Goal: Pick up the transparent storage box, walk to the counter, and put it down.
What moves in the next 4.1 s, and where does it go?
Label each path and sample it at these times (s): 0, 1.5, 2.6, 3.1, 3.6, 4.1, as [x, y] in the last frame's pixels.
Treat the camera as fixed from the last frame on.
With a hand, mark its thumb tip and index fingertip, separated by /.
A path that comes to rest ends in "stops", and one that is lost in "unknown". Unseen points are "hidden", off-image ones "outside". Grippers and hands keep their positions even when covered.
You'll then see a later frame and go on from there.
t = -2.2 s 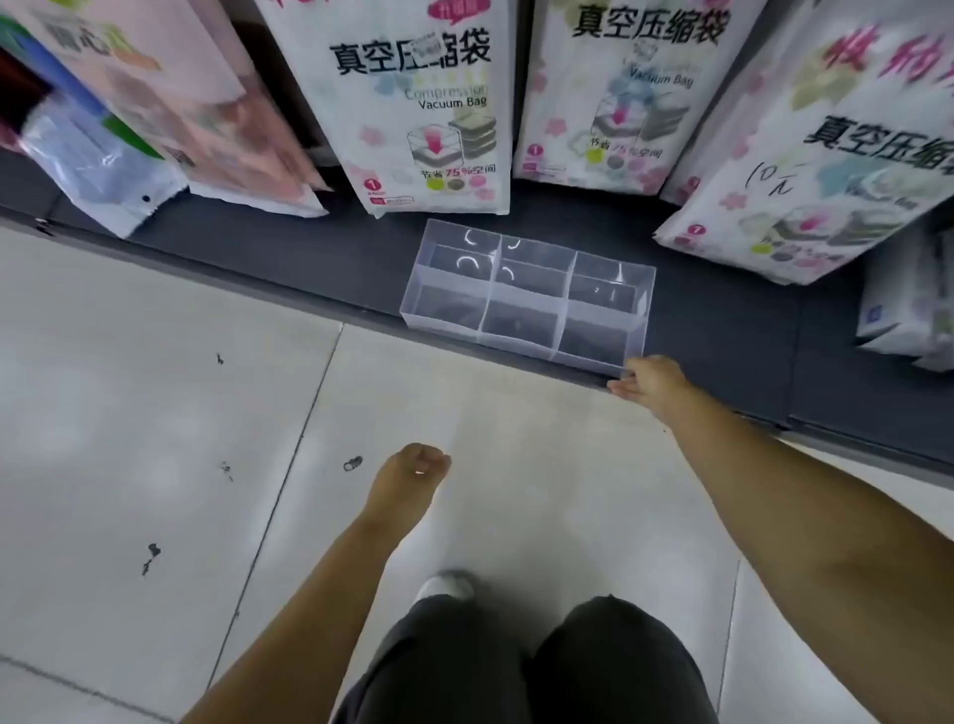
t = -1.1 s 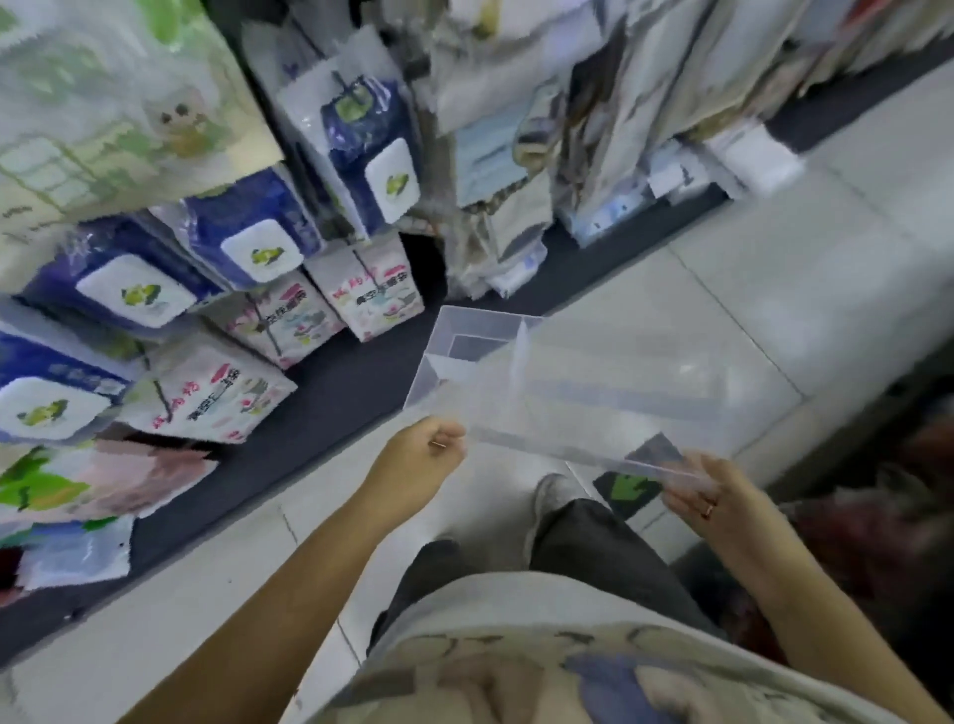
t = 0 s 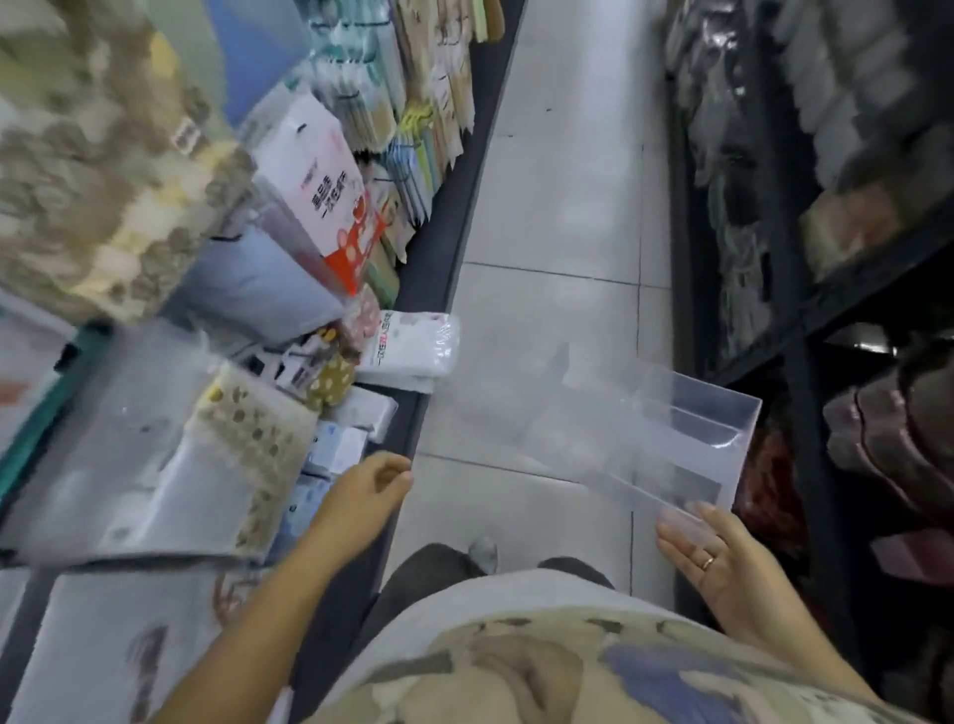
clear plastic divided storage box: [599, 436] outside outside outside outside outside
left hand: [409, 475]/[414, 469] outside outside outside outside outside
right hand: [695, 510]/[681, 509] outside outside outside outside outside

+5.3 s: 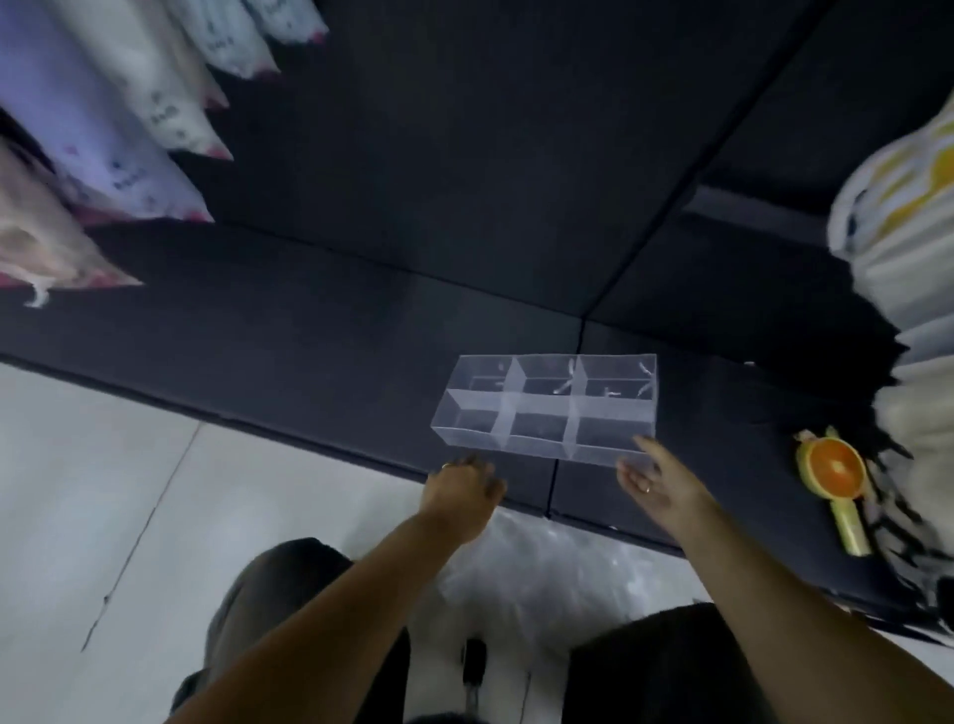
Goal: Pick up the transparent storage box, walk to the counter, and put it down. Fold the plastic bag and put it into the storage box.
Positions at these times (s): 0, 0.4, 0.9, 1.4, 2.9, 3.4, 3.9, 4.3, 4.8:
clear plastic divided storage box: [547, 406] [544, 380] [541, 395] [552, 343] stops
thin translucent plastic bag: hidden hidden hidden hidden [567, 552] [540, 566] [543, 554] [543, 528] [524, 475]
left hand: [499, 474]/[488, 473] [516, 505]/[505, 462] [518, 525]/[506, 472] [515, 526]/[507, 471] [554, 543]/[564, 539] [549, 529]/[541, 529] [512, 495]/[489, 522] [565, 500]/[562, 486] [494, 431]/[493, 435]
right hand: [630, 439]/[630, 441] [619, 431]/[615, 435] [521, 466]/[531, 423] [528, 407]/[544, 367] [633, 525]/[592, 510] [548, 573]/[568, 524] [624, 524]/[614, 538] [564, 468]/[562, 478] [590, 479]/[592, 472]

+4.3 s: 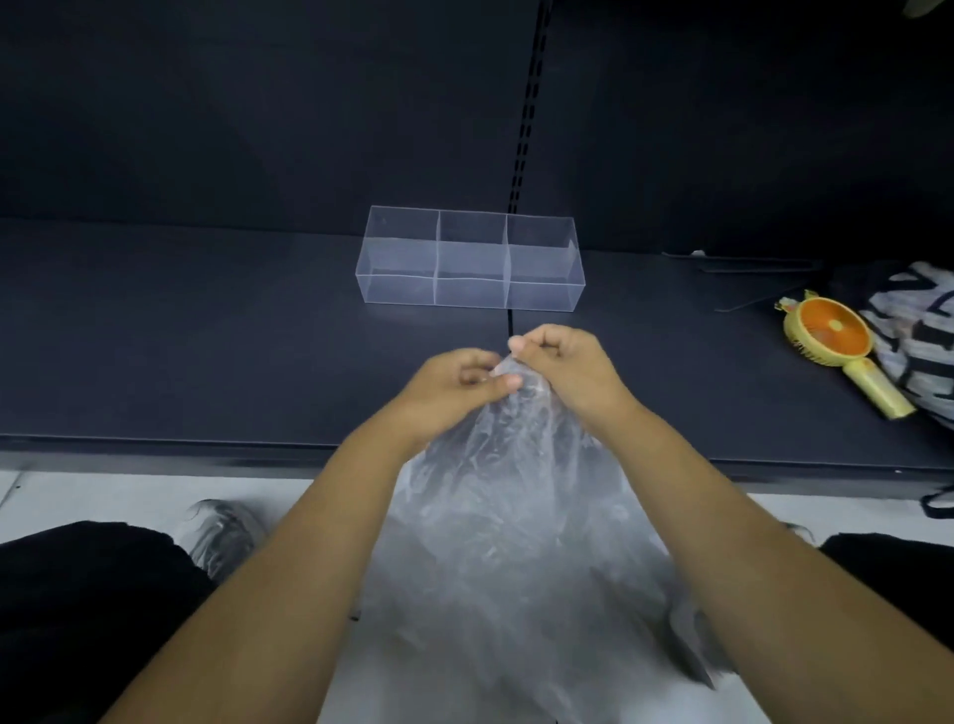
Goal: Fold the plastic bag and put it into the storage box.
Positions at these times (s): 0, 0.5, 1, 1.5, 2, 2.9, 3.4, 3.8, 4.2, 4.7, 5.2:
thin translucent plastic bag: [504, 440] [474, 418] [451, 415] [459, 405] [457, 428] [465, 401] [477, 404] [475, 401] [474, 392] [474, 371] [478, 369]
left hand: [521, 380]/[516, 375] [421, 372]/[420, 375] [390, 343]/[385, 374] [393, 328]/[396, 341] [388, 434]/[386, 460] [404, 394]/[398, 372] [441, 407]/[415, 366] [466, 508]/[469, 451] [409, 438]/[409, 444] [405, 339]/[401, 351] [446, 371]/[434, 335]
right hand: [509, 337]/[511, 360] [561, 401]/[561, 393] [567, 369]/[561, 400] [606, 337]/[607, 337] [530, 479]/[533, 510] [509, 400]/[518, 372] [566, 392]/[591, 360] [523, 496]/[514, 445] [593, 452]/[593, 456] [593, 346]/[600, 362] [592, 347]/[603, 327]

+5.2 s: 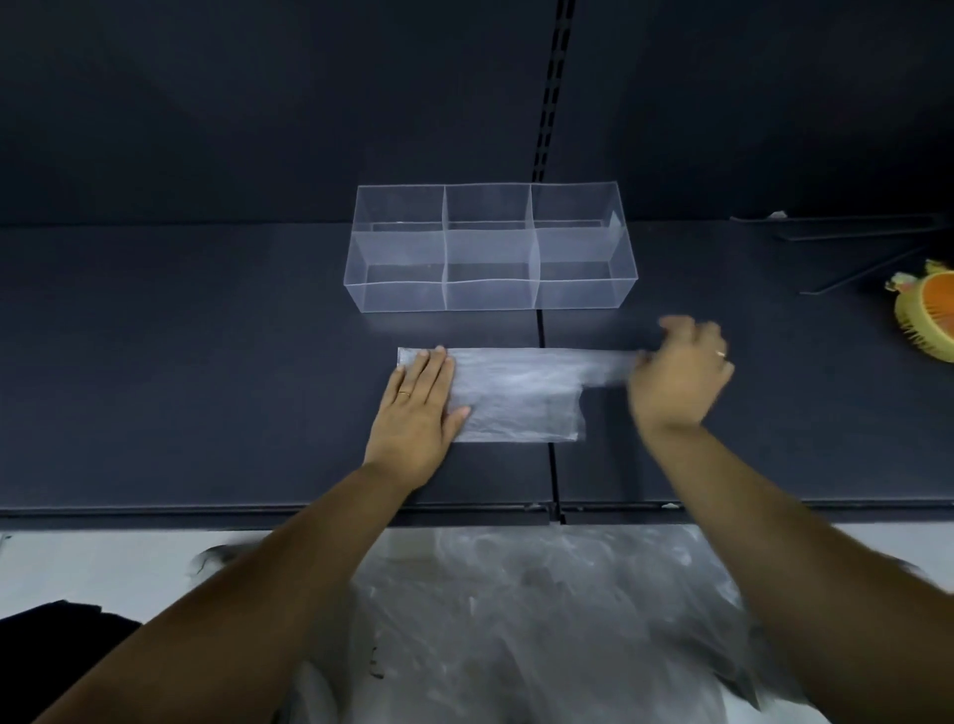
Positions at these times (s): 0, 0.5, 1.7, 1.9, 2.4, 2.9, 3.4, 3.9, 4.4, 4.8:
thin translucent plastic bag: [504, 393] [499, 393] [530, 425] [534, 421] [533, 416] [564, 415] [549, 416] [540, 452] [507, 444] [514, 448]
left hand: [465, 400]/[448, 352] [460, 422]/[424, 354] [478, 467]/[479, 464] [441, 436]/[442, 434] [441, 422]/[440, 395] [494, 466]/[471, 403] [500, 471]/[475, 403] [662, 520]/[631, 435] [543, 421]/[566, 420] [458, 403]/[472, 407]
right hand: [648, 359]/[662, 332] [548, 386]/[571, 339] [572, 463]/[556, 453] [605, 437]/[595, 445] [606, 393]/[603, 411] [489, 442]/[496, 392] [657, 400]/[665, 380] [669, 493]/[663, 487] [574, 458]/[556, 449] [559, 476]/[557, 461]

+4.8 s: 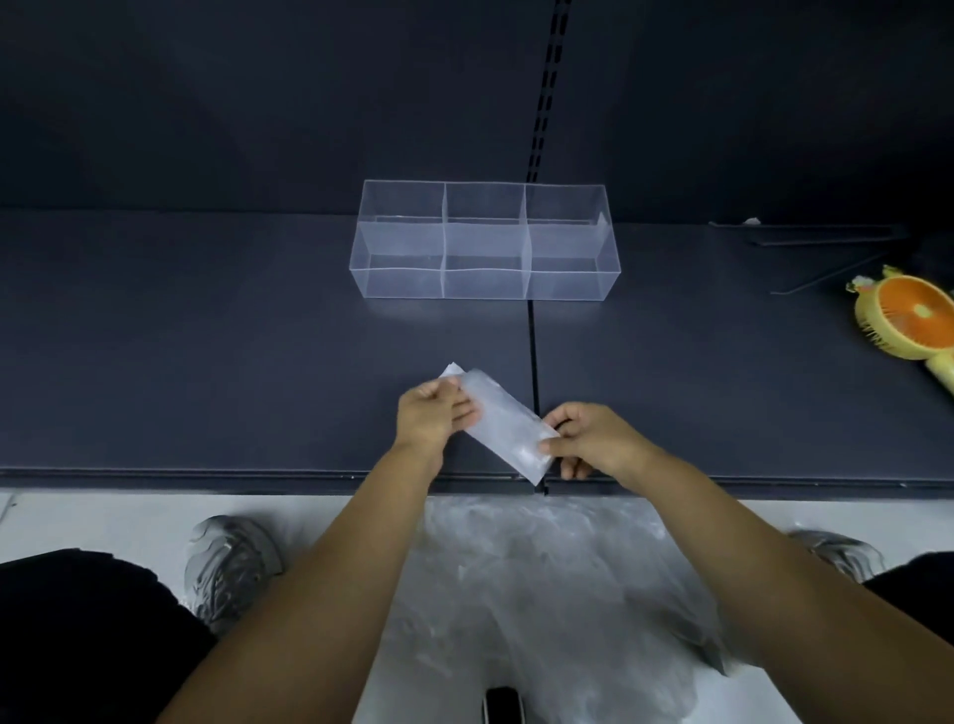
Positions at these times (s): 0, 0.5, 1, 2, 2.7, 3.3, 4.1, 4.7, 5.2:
thin translucent plastic bag: [502, 424] [484, 412] [480, 396] [477, 400] [468, 408] [582, 248] [570, 273] [561, 249] [590, 270]
left hand: [452, 381]/[465, 386] [550, 485]/[524, 420] [477, 396]/[485, 418] [483, 430]/[446, 372] [483, 431]/[433, 371] [483, 425]/[445, 375] [481, 425]/[444, 378] [480, 427]/[446, 383] [479, 427]/[446, 385]
right hand: [543, 450]/[542, 436] [533, 438]/[540, 427] [511, 420]/[505, 398] [495, 406]/[511, 398] [490, 429]/[489, 432] [595, 229]/[600, 228] [583, 249]/[603, 255] [567, 240]/[573, 239] [605, 265]/[637, 228]

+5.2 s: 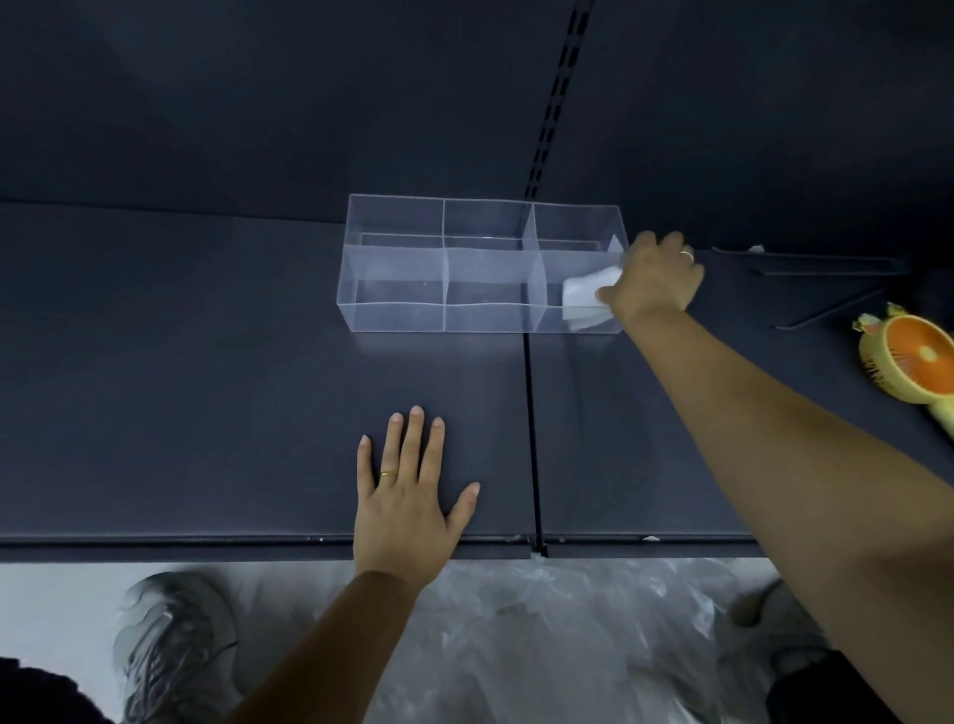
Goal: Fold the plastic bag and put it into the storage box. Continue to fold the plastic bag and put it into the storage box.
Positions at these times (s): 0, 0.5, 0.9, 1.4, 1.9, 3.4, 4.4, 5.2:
thin translucent plastic bag: [590, 297] [584, 305] [581, 307] [580, 306] [598, 330] stops
thin translucent plastic bag: hidden hidden hidden hidden hidden [497, 684] [532, 593] [522, 675]
left hand: [470, 479]/[432, 426] [469, 478]/[430, 425] [469, 478]/[430, 425] [468, 477]/[430, 424] [465, 479]/[431, 419] [465, 573]/[466, 589] [348, 554]/[357, 581] [472, 594]/[464, 609]
right hand: [609, 293]/[643, 255] [602, 276]/[623, 282] [605, 266]/[620, 282] [607, 271]/[612, 305] [554, 669]/[600, 642] [599, 667]/[598, 673] [712, 573]/[724, 573] [706, 672]/[672, 567]

